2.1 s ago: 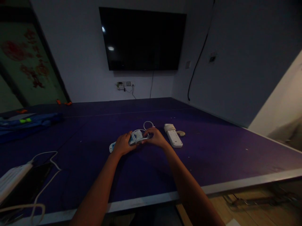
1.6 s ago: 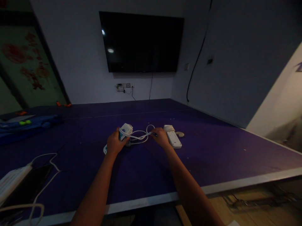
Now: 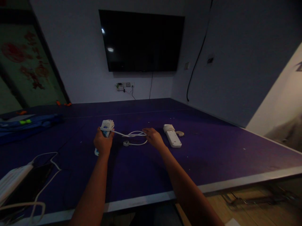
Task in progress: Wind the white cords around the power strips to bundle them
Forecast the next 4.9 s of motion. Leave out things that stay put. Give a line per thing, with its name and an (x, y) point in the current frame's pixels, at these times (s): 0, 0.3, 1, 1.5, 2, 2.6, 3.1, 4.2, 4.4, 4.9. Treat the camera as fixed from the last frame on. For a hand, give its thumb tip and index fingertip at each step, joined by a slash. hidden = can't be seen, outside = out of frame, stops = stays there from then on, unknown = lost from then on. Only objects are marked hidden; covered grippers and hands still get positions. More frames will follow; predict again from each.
white and blue power strip with cord: (104, 136) (102, 135) (105, 135) (108, 135) (110, 135) (113, 136) (119, 136) (122, 137) (123, 138) (122, 140)
left hand: (114, 130)/(99, 127) (111, 130)/(97, 127) (113, 130)/(100, 126) (116, 131)/(104, 126) (117, 131)/(106, 126) (121, 133)/(109, 126) (128, 137)/(119, 125) (132, 138)/(122, 126) (133, 139)/(125, 127) (133, 140)/(125, 130)
right hand: (144, 137)/(141, 133) (161, 122)/(151, 126) (150, 134)/(148, 138) (155, 132)/(157, 126) (153, 131)/(159, 128) (147, 141)/(151, 141) (143, 146)/(146, 150) (152, 131)/(160, 124) (155, 126)/(154, 125) (136, 153)/(132, 148)

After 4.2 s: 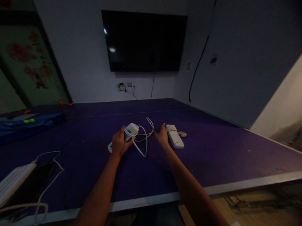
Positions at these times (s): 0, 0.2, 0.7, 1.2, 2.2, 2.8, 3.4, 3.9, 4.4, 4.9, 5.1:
white and blue power strip with cord: (124, 137) (125, 138) (124, 140) (129, 144) (138, 146) (138, 147) (141, 148) (139, 146) (136, 143) (132, 140) (132, 140)
left hand: (134, 138)/(124, 126) (135, 139)/(127, 127) (134, 140)/(127, 130) (140, 147)/(136, 134) (148, 157)/(146, 139) (148, 159)/(144, 146) (152, 160)/(148, 147) (150, 157)/(144, 143) (148, 149)/(142, 140) (141, 141)/(135, 137) (140, 140)/(135, 137)
right hand: (154, 131)/(162, 124) (157, 126)/(156, 125) (138, 153)/(134, 149) (141, 135)/(139, 136) (147, 138)/(146, 137) stops

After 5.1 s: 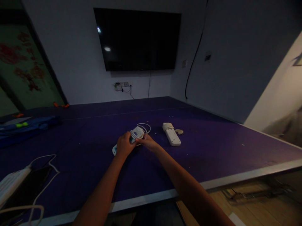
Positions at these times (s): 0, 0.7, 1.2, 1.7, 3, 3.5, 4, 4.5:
white and blue power strip with cord: (129, 139) (133, 136) (133, 136) (135, 135) (134, 133) (133, 136) (127, 133) (126, 137)
left hand: (137, 140)/(132, 137) (135, 136)/(133, 136) (134, 136)/(131, 133) (138, 141)/(132, 128) (138, 139)/(130, 126) (137, 140)/(134, 127) (132, 137)/(125, 125) (132, 139)/(130, 128)
right hand: (135, 141)/(134, 136) (137, 139)/(136, 135) (137, 139)/(135, 134) (138, 135)/(138, 133) (138, 135)/(138, 130) (138, 140)/(138, 138) (138, 139)/(137, 139) (138, 137)/(137, 136)

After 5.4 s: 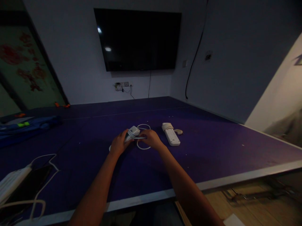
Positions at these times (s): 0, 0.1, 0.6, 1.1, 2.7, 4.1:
white and blue power strip with cord: (126, 138) (125, 138) (131, 144) (135, 147) (138, 142) (120, 132)
left hand: (132, 140)/(128, 130) (132, 139)/(127, 130) (139, 149)/(138, 137) (143, 155)/(141, 140) (145, 151)/(142, 139) (125, 133)/(118, 127)
right hand: (138, 141)/(138, 138) (140, 143)/(141, 140) (140, 137)/(139, 134) (142, 139)/(142, 136) (142, 134)/(139, 138) (133, 140)/(132, 138)

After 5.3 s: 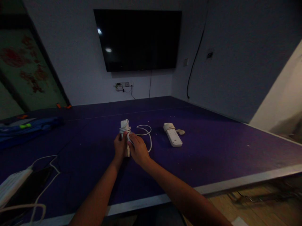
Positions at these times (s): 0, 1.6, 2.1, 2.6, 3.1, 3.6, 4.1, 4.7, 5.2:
white and blue power strip with cord: (126, 136) (125, 134) (126, 135) (129, 142) (135, 146) (138, 148) (143, 148) stops
left hand: (126, 132)/(127, 133) (123, 132)/(127, 131) (128, 134)/(123, 126) (137, 143)/(136, 132) (144, 153)/(141, 138) (147, 160)/(144, 137) (151, 162)/(146, 147) (150, 161)/(147, 147) (148, 160)/(145, 147)
right hand: (129, 142)/(126, 137) (131, 141)/(128, 135) (134, 138)/(134, 137) (135, 140)/(138, 139) (139, 140)/(140, 138) (143, 139)/(145, 137) (146, 140)/(147, 139) (144, 137)/(147, 140) (141, 136)/(141, 142)

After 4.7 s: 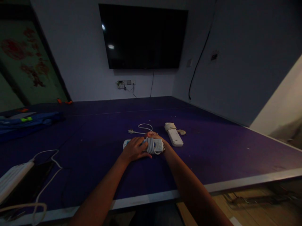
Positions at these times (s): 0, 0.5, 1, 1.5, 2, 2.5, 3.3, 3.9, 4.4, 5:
white and blue power strip with cord: (143, 146) (143, 146) (136, 135) (125, 135) (128, 137) (131, 137) (131, 136) (130, 138) (125, 137) (137, 145)
left hand: (151, 159)/(148, 145) (149, 158)/(146, 146) (143, 143)/(135, 129) (128, 129)/(127, 132) (128, 129)/(130, 138) (134, 132)/(133, 137) (140, 144)/(129, 128) (135, 141)/(130, 131) (131, 137)/(124, 130) (144, 153)/(142, 141)

